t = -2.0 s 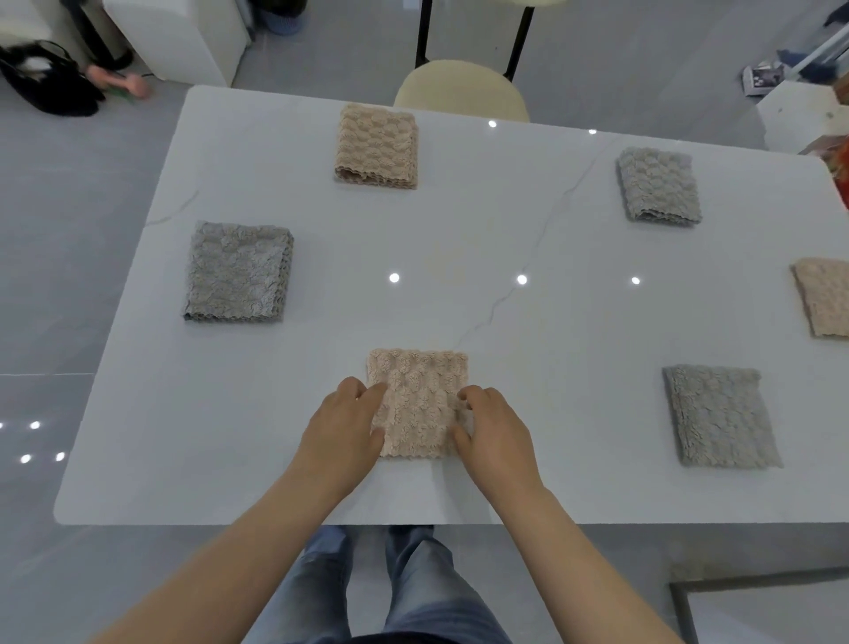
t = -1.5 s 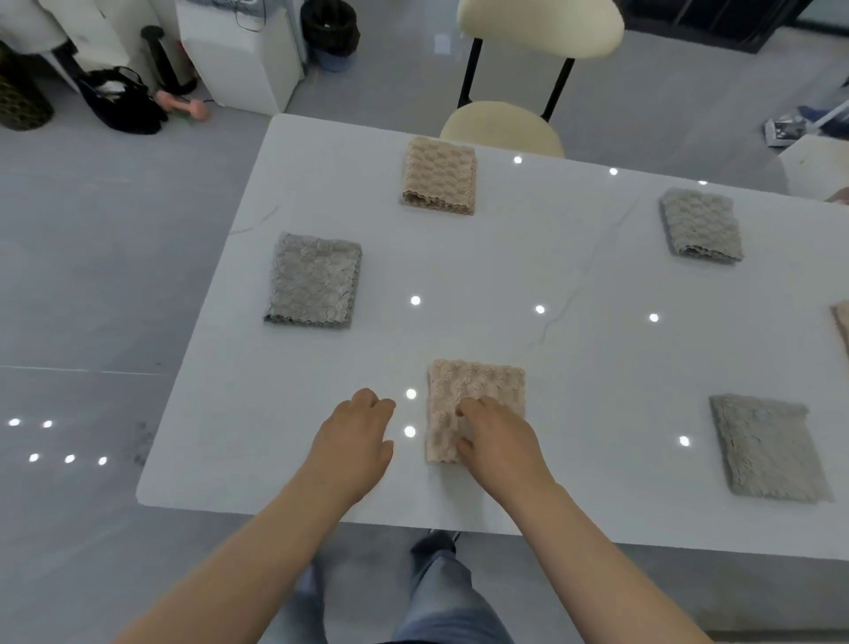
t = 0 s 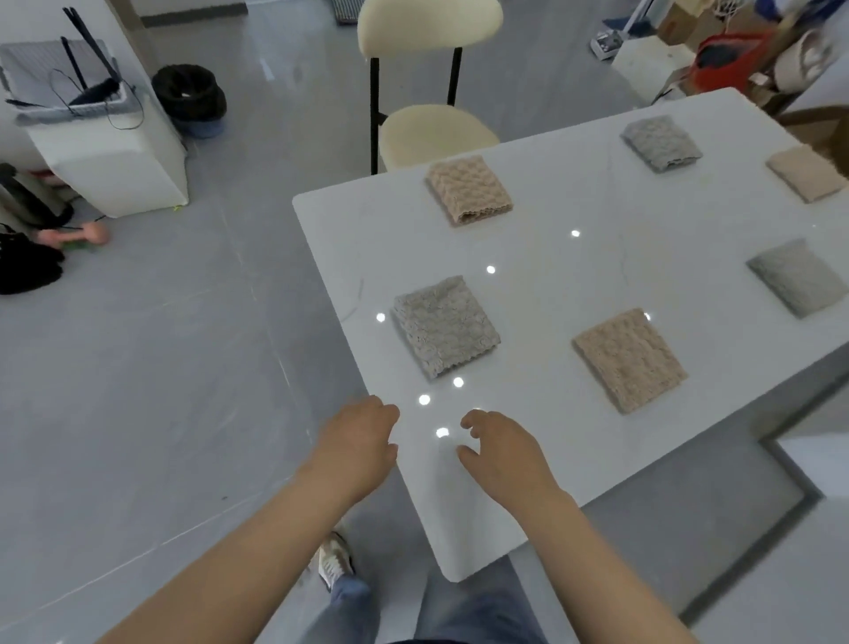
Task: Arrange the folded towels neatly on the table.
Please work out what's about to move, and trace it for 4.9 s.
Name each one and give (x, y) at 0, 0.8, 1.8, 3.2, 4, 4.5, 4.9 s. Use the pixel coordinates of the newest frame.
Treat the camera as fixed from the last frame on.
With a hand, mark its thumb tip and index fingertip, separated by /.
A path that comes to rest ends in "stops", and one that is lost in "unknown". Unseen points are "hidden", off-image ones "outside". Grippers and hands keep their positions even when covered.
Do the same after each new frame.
folded gray towel: (446, 327) (446, 327) (447, 327) (429, 337) (427, 331) (427, 324) (429, 321)
left hand: (391, 433)/(390, 416) (406, 309)/(412, 305) (408, 290)/(417, 290) (395, 306)/(418, 294) (394, 301)/(416, 289) (394, 286)/(410, 277) (348, 254)/(362, 241)
right hand: (459, 437)/(460, 413) (474, 346)/(480, 338) (443, 348)/(461, 357) (419, 346)/(443, 354) (417, 339)/(442, 347) (426, 333)/(446, 333) (382, 283)/(394, 280)

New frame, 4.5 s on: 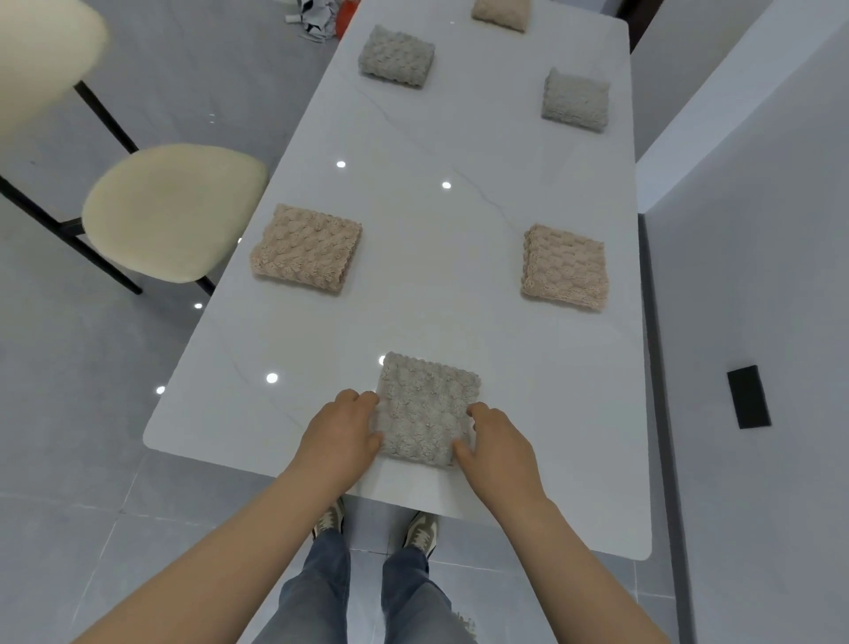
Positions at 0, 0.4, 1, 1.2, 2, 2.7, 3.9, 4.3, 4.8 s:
folded beige towel: (306, 248) (306, 248) (306, 248) (306, 248) (306, 248) (306, 248) (309, 249) (317, 256) (349, 235)
left hand: (382, 422)/(380, 395) (314, 451)/(304, 419) (47, 531)/(51, 492) (6, 500)/(11, 462) (15, 261)/(31, 247) (145, 193)/(169, 189) (279, 213)/(324, 211) (290, 212)/(330, 219) (327, 181)/(344, 192)
right hand: (459, 430)/(464, 407) (382, 440)/(380, 420) (154, 497)/(165, 467) (113, 469)/(125, 441) (95, 278)/(119, 262) (183, 241)/(217, 241) (275, 244)/(310, 254) (284, 244)/(325, 252) (321, 227)/(359, 234)

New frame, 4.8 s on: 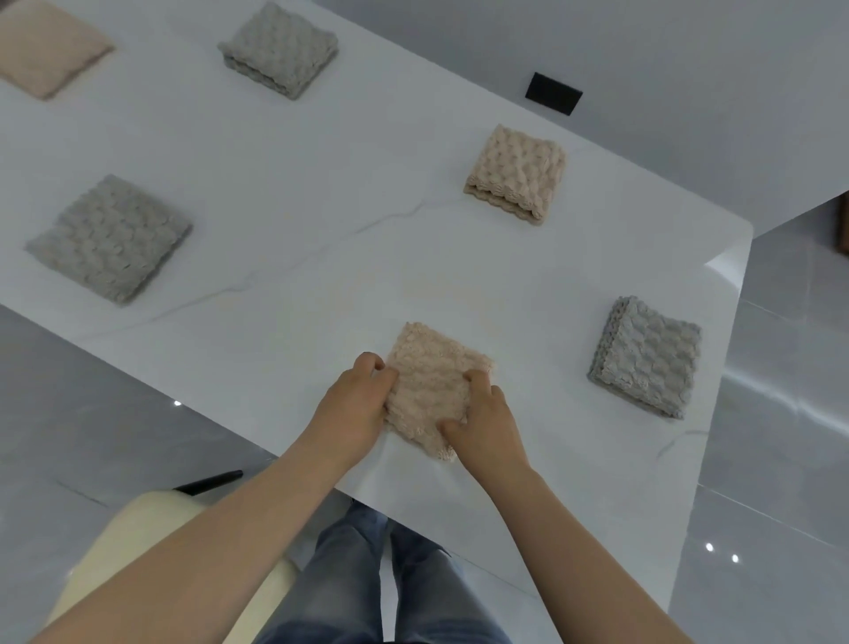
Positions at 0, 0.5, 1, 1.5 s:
folded beige towel: (434, 388) (420, 372) (417, 357) (414, 358)
left hand: (373, 399)/(388, 380) (370, 447)/(380, 425) (361, 445)/(373, 395) (371, 417)/(367, 371)
right hand: (451, 419)/(464, 373) (437, 402)/(451, 354) (426, 388)/(448, 336) (426, 387)/(442, 336)

